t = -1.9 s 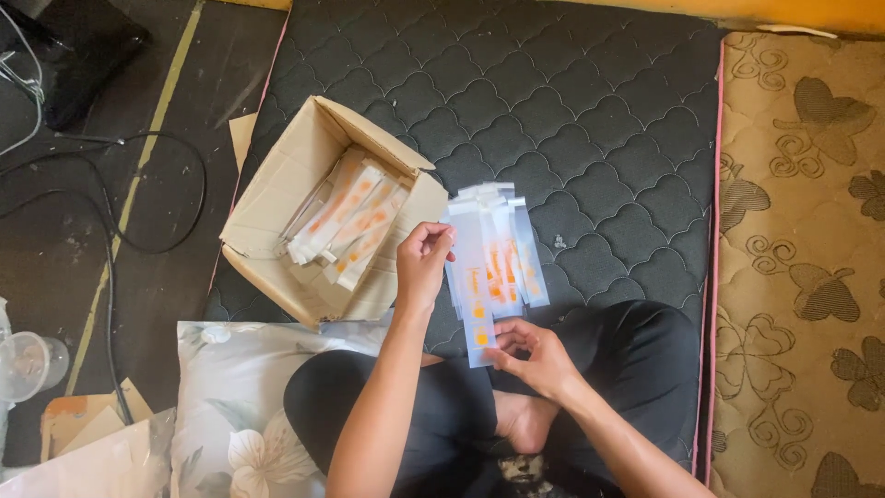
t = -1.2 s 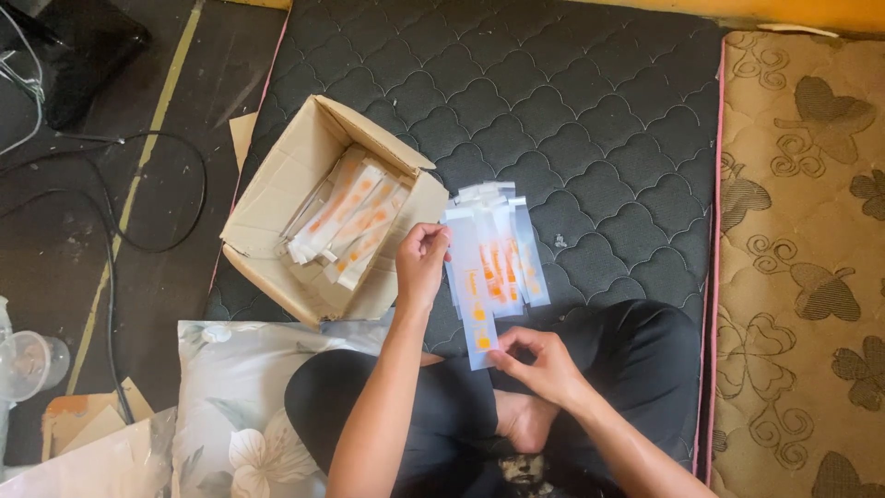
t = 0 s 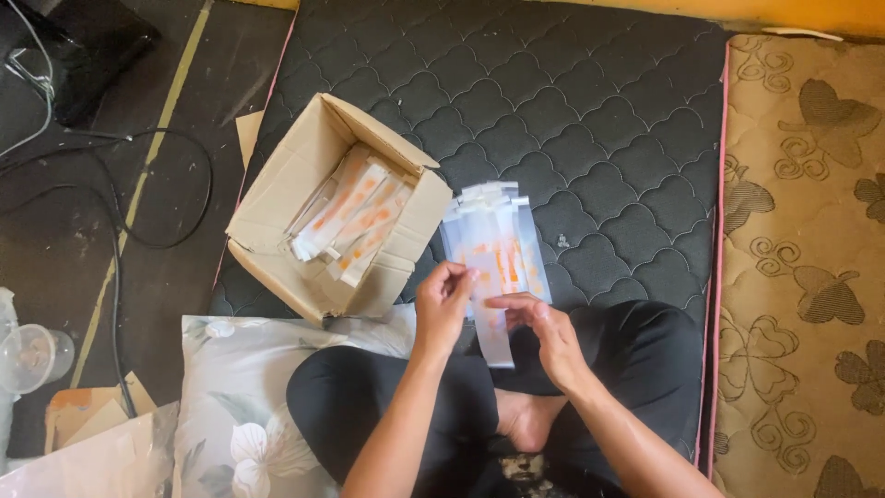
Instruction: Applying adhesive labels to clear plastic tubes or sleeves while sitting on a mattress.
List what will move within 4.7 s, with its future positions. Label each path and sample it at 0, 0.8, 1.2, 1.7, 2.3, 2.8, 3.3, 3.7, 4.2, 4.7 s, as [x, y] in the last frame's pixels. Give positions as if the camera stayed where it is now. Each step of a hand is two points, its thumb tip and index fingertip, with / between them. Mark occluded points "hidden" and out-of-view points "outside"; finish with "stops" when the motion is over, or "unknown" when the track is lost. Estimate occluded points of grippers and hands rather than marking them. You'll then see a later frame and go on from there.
clear plastic sleeve with orange print: [488, 307] [469, 296] [469, 294] [472, 292] [535, 314] [513, 281] [505, 273] [503, 274] [502, 274] [514, 281]
left hand: [473, 274]/[472, 278] [452, 233]/[453, 239] [453, 230]/[454, 235] [440, 235]/[440, 234] [496, 327]/[497, 326] [441, 293]/[444, 296] [429, 281]/[437, 280] [428, 280]/[429, 277] [426, 278]/[429, 276] [452, 303]/[449, 303]
right hand: [542, 298]/[491, 301] [520, 340]/[481, 349] [519, 336]/[481, 346] [500, 343]/[499, 336] [493, 314]/[497, 329] [537, 278]/[537, 282] [554, 270]/[553, 272] stops

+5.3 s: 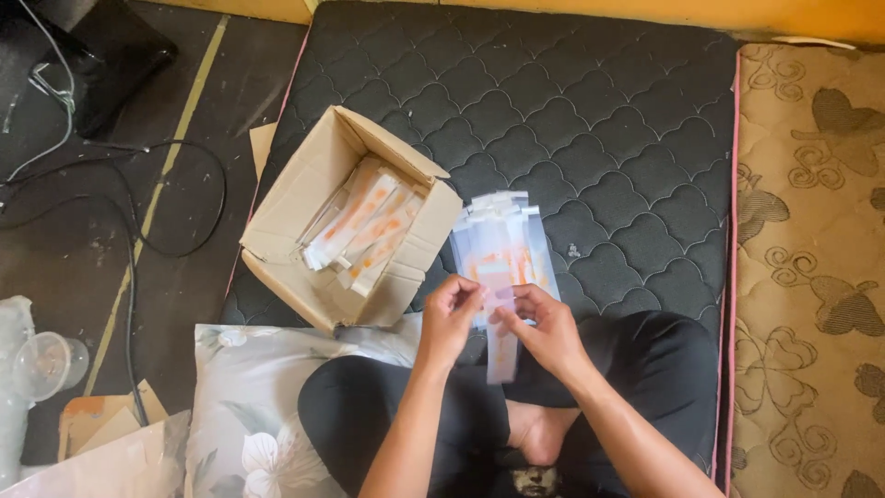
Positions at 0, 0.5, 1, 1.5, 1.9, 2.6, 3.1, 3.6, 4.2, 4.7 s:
clear plastic sleeve with orange print: [499, 318] [480, 305] [484, 301] [485, 303] [486, 297] [552, 314] [497, 291] [490, 287] [495, 289] [526, 320]
left hand: [485, 291]/[483, 293] [459, 256]/[460, 259] [467, 251]/[469, 252] [469, 252]/[470, 253] [461, 250]/[463, 250] [507, 324]/[500, 322] [447, 299]/[443, 299] [440, 293]/[435, 290] [446, 291]/[442, 287] [497, 355]/[490, 334]
right hand: [496, 314]/[500, 297] [494, 356]/[496, 326] [499, 372]/[499, 339] [497, 373]/[497, 340] [513, 355]/[514, 347] [508, 313]/[509, 314] [554, 290]/[557, 286] [566, 288]/[564, 285] [570, 291]/[570, 287] [569, 281]/[569, 276]

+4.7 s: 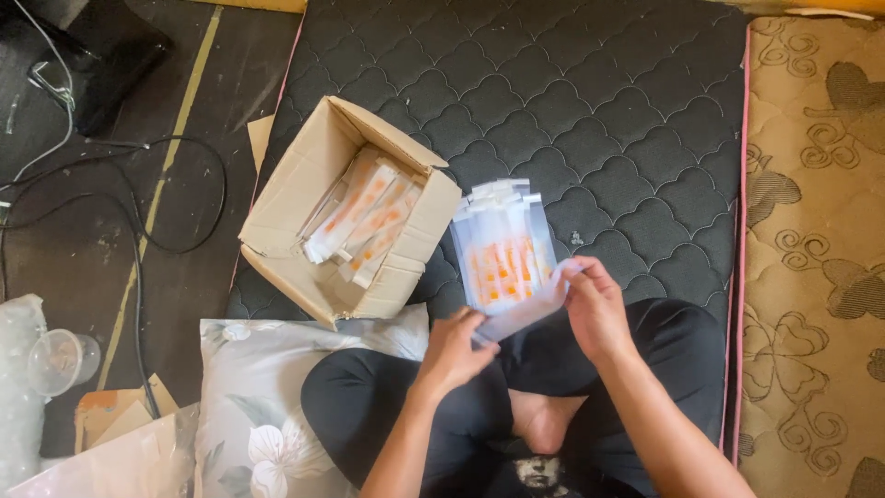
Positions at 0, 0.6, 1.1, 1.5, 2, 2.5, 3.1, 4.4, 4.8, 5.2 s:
clear plastic sleeve with orange print: [526, 310] [506, 311] [483, 299] [483, 297] [484, 295] [484, 296] [503, 296] [475, 283] [476, 279] [486, 273]
left hand: [497, 346]/[489, 325] [486, 272]/[488, 270] [463, 236]/[466, 235] [463, 235]/[466, 232] [462, 232]/[465, 229] [459, 234]/[462, 234] [483, 283]/[494, 273] [457, 236]/[459, 239] [458, 234]/[461, 235] [470, 240]/[472, 239]
right hand: [569, 270]/[568, 265] [503, 309]/[512, 283] [495, 352]/[498, 333] [495, 353]/[497, 336] [498, 352]/[497, 341] [501, 353]/[497, 351] [519, 321]/[514, 307] [503, 360]/[488, 349] [503, 354]/[489, 342] [507, 329]/[502, 323]

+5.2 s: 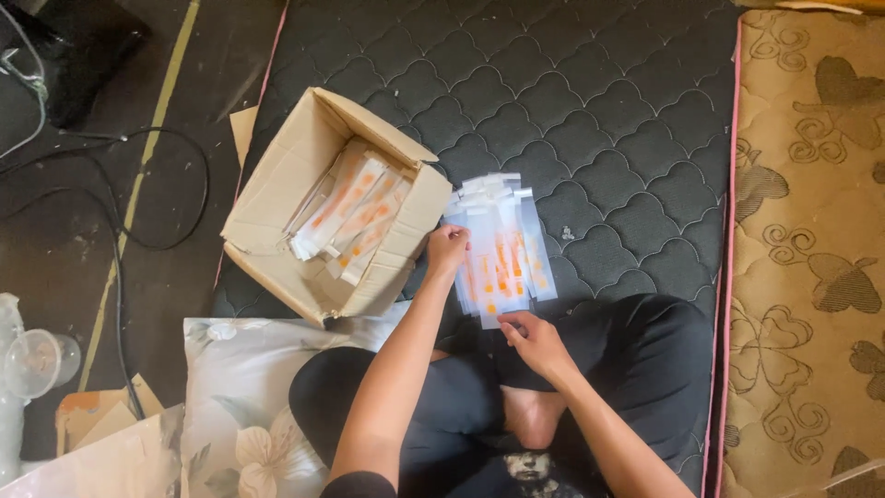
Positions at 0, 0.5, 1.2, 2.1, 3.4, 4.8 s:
clear plastic sleeve with orange print: [483, 268] [492, 257] stops
clear plastic sleeve with orange print: hidden hidden hidden [381, 222] [523, 263] [516, 256]
left hand: [466, 234]/[468, 233] [482, 224]/[473, 224] [318, 198]/[329, 203] [376, 261]/[372, 260] [466, 278]/[465, 268] [452, 257]/[455, 254]
right hand: [505, 326]/[499, 319] [495, 318]/[509, 300] [365, 221]/[366, 216] [401, 242]/[394, 224] [517, 267]/[525, 268] [594, 253]/[594, 252]

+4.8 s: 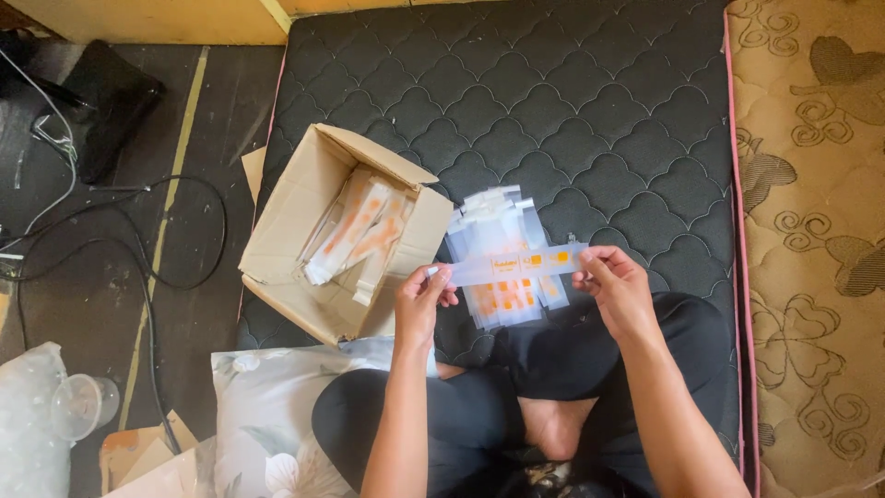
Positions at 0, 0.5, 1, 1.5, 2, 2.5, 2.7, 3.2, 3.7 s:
clear plastic sleeve with orange print: [509, 264] [511, 263] [527, 264] [497, 285] [485, 286] [481, 284] [481, 284] [480, 286] [501, 272]
left hand: [447, 271]/[451, 267] [449, 270]/[452, 266] [459, 274]/[445, 253] [481, 246]/[482, 244] [464, 230]/[466, 228] [460, 229]/[461, 228] [461, 229]/[461, 230] [462, 233]/[462, 232] [438, 268]/[436, 257]
right hand: [585, 255]/[584, 254] [587, 256]/[587, 254] [558, 252]/[561, 246] [496, 273]/[499, 262] [496, 329]/[500, 308] [496, 343]/[497, 322] [495, 344]/[497, 325] [495, 346]/[498, 330] [562, 283]/[563, 287]

